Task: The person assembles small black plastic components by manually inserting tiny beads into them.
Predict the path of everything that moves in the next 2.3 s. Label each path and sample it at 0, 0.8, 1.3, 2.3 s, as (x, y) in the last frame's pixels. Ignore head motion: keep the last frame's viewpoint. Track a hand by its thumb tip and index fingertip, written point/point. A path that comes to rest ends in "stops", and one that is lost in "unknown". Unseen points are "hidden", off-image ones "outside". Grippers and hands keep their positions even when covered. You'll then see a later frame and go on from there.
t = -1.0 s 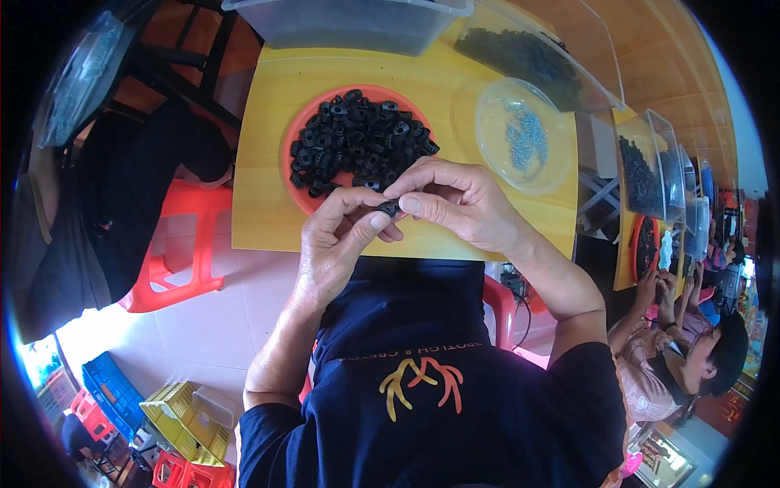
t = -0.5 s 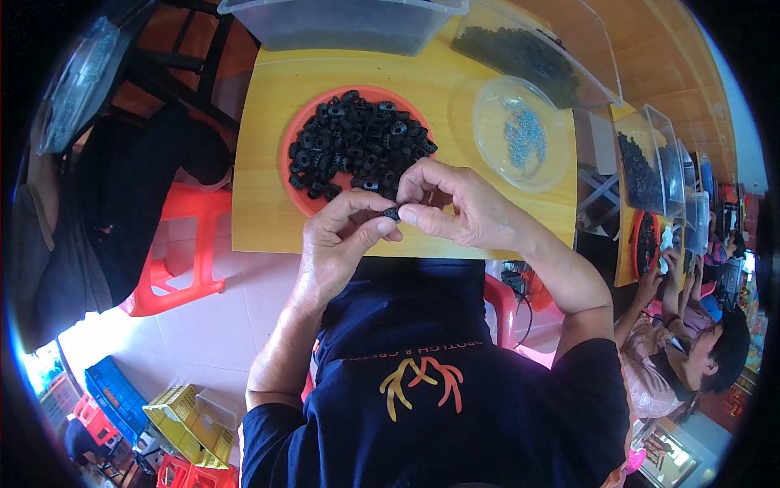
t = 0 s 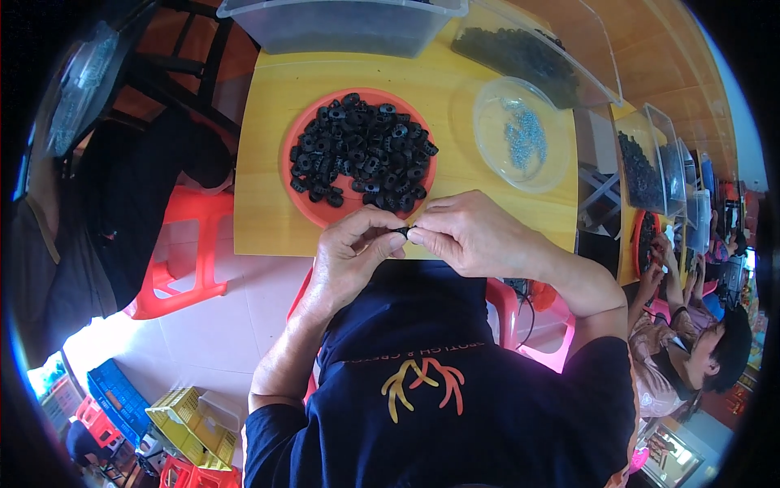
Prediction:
small black plastic component: (403, 231) (408, 214) (387, 46) hidden
left hand: (399, 237)/(400, 224) (406, 224)/(417, 189) (356, 215)/(340, 168) (355, 198)/(360, 178)
right hand: (416, 238)/(425, 235) (431, 203)/(385, 206) (398, 61)/(375, 57) (450, 172)/(433, 169)

